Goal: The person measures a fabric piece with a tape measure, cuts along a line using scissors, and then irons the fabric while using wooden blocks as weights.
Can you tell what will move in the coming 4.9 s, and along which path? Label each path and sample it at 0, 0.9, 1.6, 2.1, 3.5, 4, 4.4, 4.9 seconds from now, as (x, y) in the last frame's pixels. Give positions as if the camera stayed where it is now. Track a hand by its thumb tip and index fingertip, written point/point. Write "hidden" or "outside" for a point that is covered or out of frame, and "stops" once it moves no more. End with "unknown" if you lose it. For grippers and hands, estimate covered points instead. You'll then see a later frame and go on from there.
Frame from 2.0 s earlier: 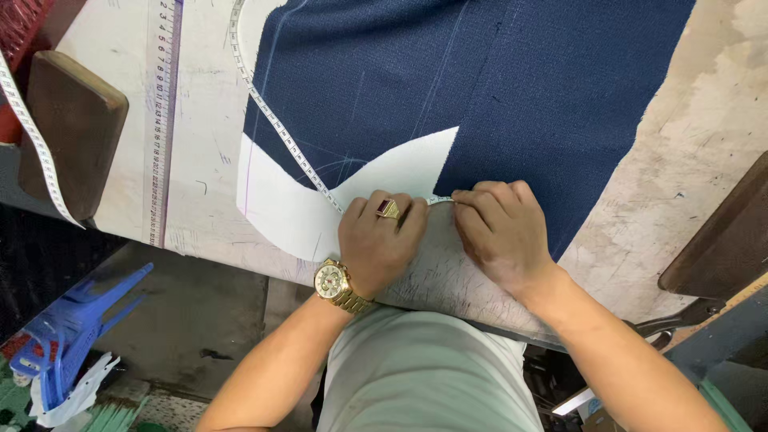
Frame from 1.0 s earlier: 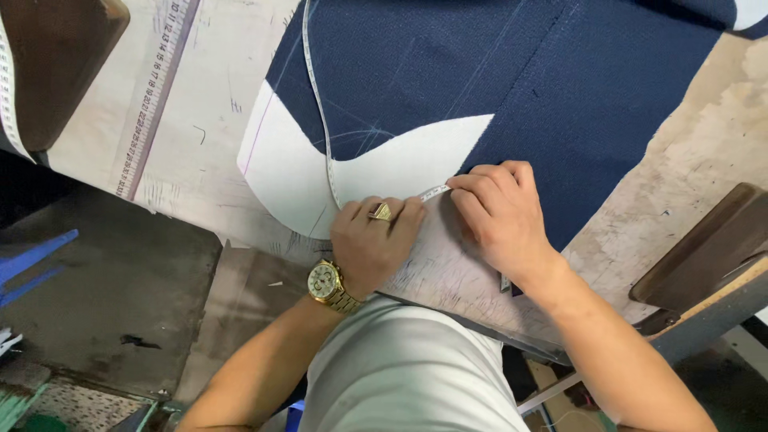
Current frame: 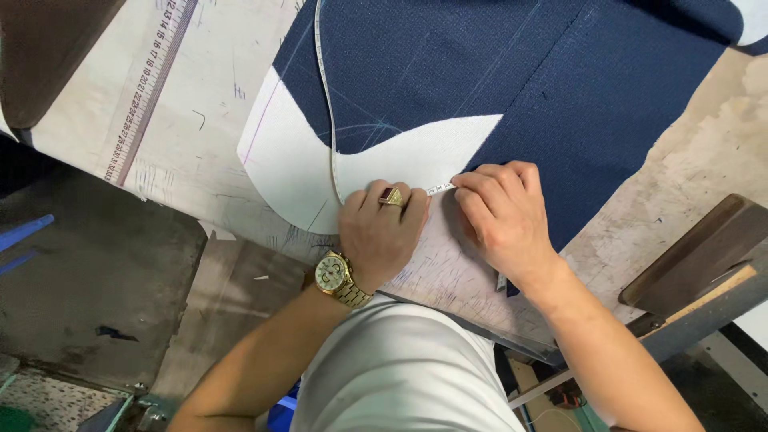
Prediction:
white and yellow tape measure: (329, 102) (319, 114) (315, 119) (318, 134) (273, 165) (266, 191) (268, 209) (260, 199)
left hand: (416, 190)/(414, 201) (396, 212)/(394, 213) (395, 211)/(390, 213) (366, 234)/(371, 231) (340, 248)/(344, 241) (328, 245)/(337, 242) (332, 244)/(338, 244) (317, 238)/(324, 242)
right hand: (466, 189)/(458, 198) (438, 189)/(439, 201) (421, 203)/(427, 210) (399, 214)/(414, 219) (367, 238)/(387, 239) (370, 232)/(388, 239) (347, 254)/(363, 257) (361, 236)/(367, 251)

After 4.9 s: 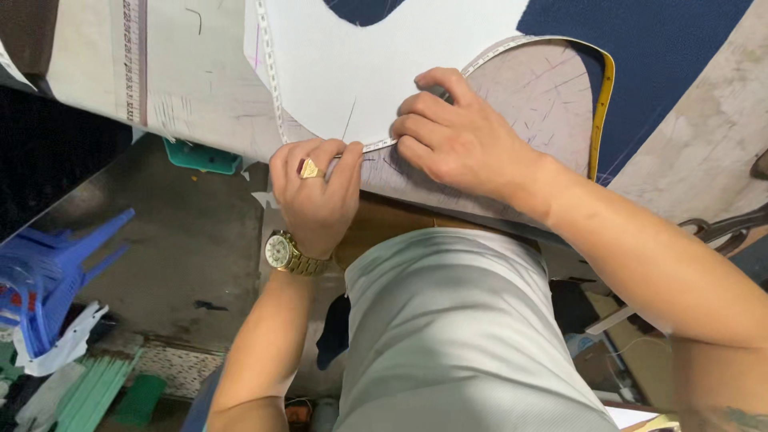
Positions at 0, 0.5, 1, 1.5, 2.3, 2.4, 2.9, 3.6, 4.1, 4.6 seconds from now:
white and yellow tape measure: (276, 96) (266, 88) (262, 68) (213, 42) outside outside outside outside outside outside
left hand: (352, 142)/(360, 145) (336, 137)/(347, 148) (349, 143)/(347, 147) (316, 140)/(317, 140) (320, 144)/(320, 142) (321, 145)/(321, 141) (283, 117)/(289, 116) (289, 115)/(291, 112) (264, 95)/(272, 92) (238, 59)/(242, 60)
right hand: (402, 121)/(411, 143) (400, 121)/(409, 147) (354, 146)/(365, 151) (356, 149)/(370, 153) (331, 148)/(338, 155) (334, 147)/(339, 156) (333, 145)/(338, 155) (314, 140)/(314, 149) (300, 125)/(299, 133) (295, 126)/(298, 133)

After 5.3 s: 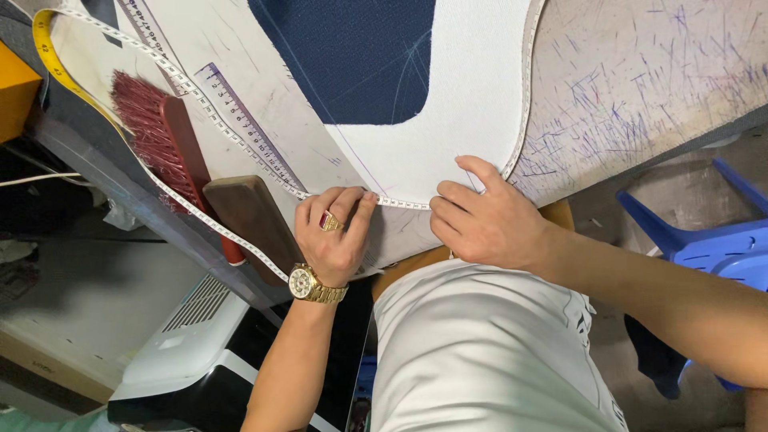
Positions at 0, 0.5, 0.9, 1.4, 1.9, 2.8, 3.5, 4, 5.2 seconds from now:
white and yellow tape measure: (216, 116) (219, 113) (221, 104) (214, 68) outside (156, 58) stops
navy fabric piece with white interfacing: (378, 60) (378, 60) (378, 60) (378, 60) (378, 60) outside outside outside outside
left hand: (370, 197)/(372, 197) (366, 194)/(370, 196) (366, 196)/(370, 197) (401, 271)/(383, 208) (353, 225)/(318, 194) (424, 188)/(351, 134) (425, 90)/(453, 60) (302, 92)/(276, 78) (571, 104)/(592, 83)
right hand: (435, 213)/(440, 216) (432, 212)/(439, 214) (434, 206)/(438, 213) (430, 251)/(427, 252) (327, 415)/(329, 402) (499, 234)/(517, 184) unknown

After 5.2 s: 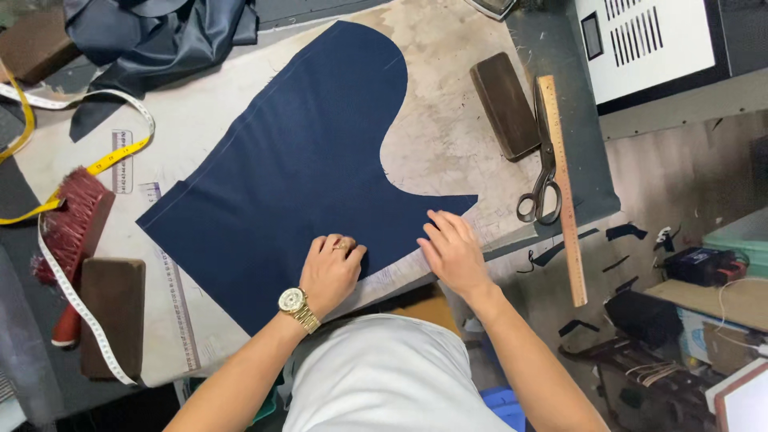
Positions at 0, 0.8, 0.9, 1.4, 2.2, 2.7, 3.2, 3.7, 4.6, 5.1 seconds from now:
navy fabric piece with white interfacing: (300, 186) (309, 203) (309, 203) (309, 203) (284, 208) (280, 202) (290, 179) (282, 182) stops
large metal tailor's scissors: (546, 166) (545, 165) (545, 164) (509, 205) (447, 227) (445, 234) (442, 233) (422, 232) (420, 234) (414, 231)
left hand: (355, 257)/(363, 249) (467, 229)/(467, 216) (479, 237)/(479, 224) (459, 199)/(426, 205) (417, 227)/(422, 230) (398, 229)/(405, 229) (400, 201)/(390, 193) (390, 204)/(391, 200) stops
right hand: (420, 240)/(426, 225) (533, 211)/(542, 187) (535, 210)/(546, 185) (523, 243)/(513, 240) (471, 256)/(470, 264) (467, 269)/(464, 271) (457, 275)/(458, 288) (433, 278)/(446, 287) (427, 282)/(441, 290) (419, 280)/(427, 285)

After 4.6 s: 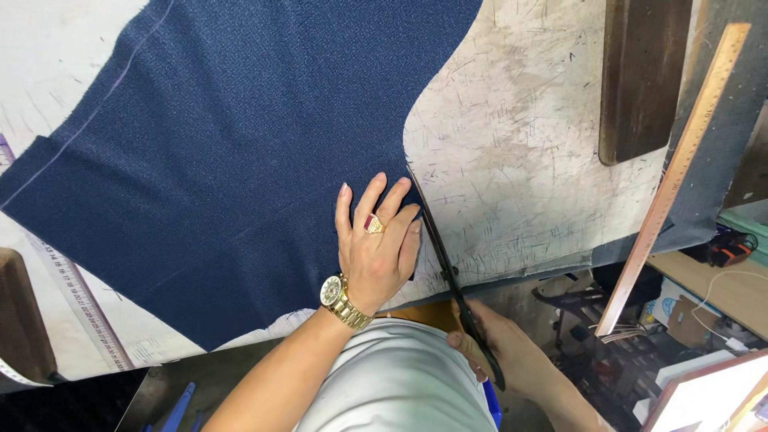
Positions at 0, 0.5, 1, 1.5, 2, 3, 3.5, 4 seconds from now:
navy fabric piece with white interfacing: (240, 156) (240, 155) (245, 151) (237, 146) (234, 150) (250, 141) (252, 138) (263, 127)
large metal tailor's scissors: (450, 274) (443, 269) (439, 271) (433, 272) (429, 273) (422, 271) (418, 265) (412, 269)
left hand: (412, 221)/(417, 211) (412, 220)/(417, 211) (410, 220)/(415, 210) (393, 217)/(390, 224) stops
right hand: (444, 334)/(458, 334) (433, 327)/(441, 324) (427, 324)/(433, 315) (428, 334)/(423, 325) (428, 339)/(419, 310) (410, 343)/(413, 313) (399, 334)/(407, 311) (391, 338)/(395, 324)

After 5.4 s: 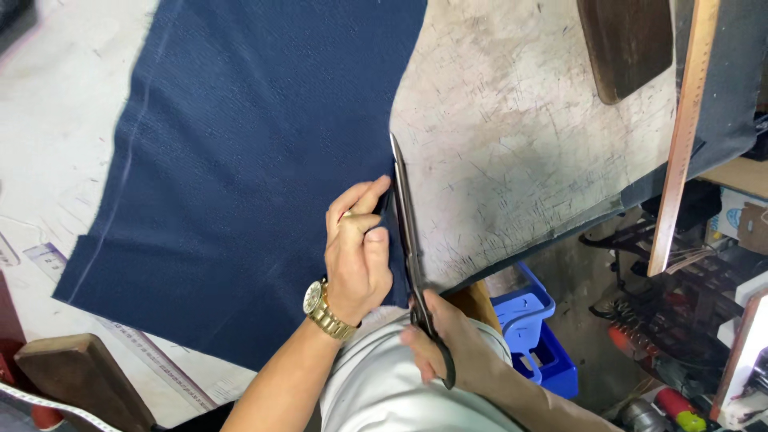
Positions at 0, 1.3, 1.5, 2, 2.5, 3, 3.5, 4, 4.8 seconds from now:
navy fabric piece with white interfacing: (252, 174) (246, 207) (317, 267) (346, 239) (346, 239) (309, 272) hidden (330, 123) (358, 213)
large metal tailor's scissors: (412, 264) outside outside outside stops
left hand: (372, 229)/(375, 230) (449, 248)/(448, 203) (446, 283)/(442, 252) (373, 224)/(386, 206) outside outside unknown
right hand: (403, 334)/(411, 323) outside (520, 5)/outside (423, 236)/(419, 223) (477, 244)/(493, 232) (452, 197)/(481, 166) (698, 306)/(707, 341) (543, 167)/(569, 143) (530, 200)/(552, 169)

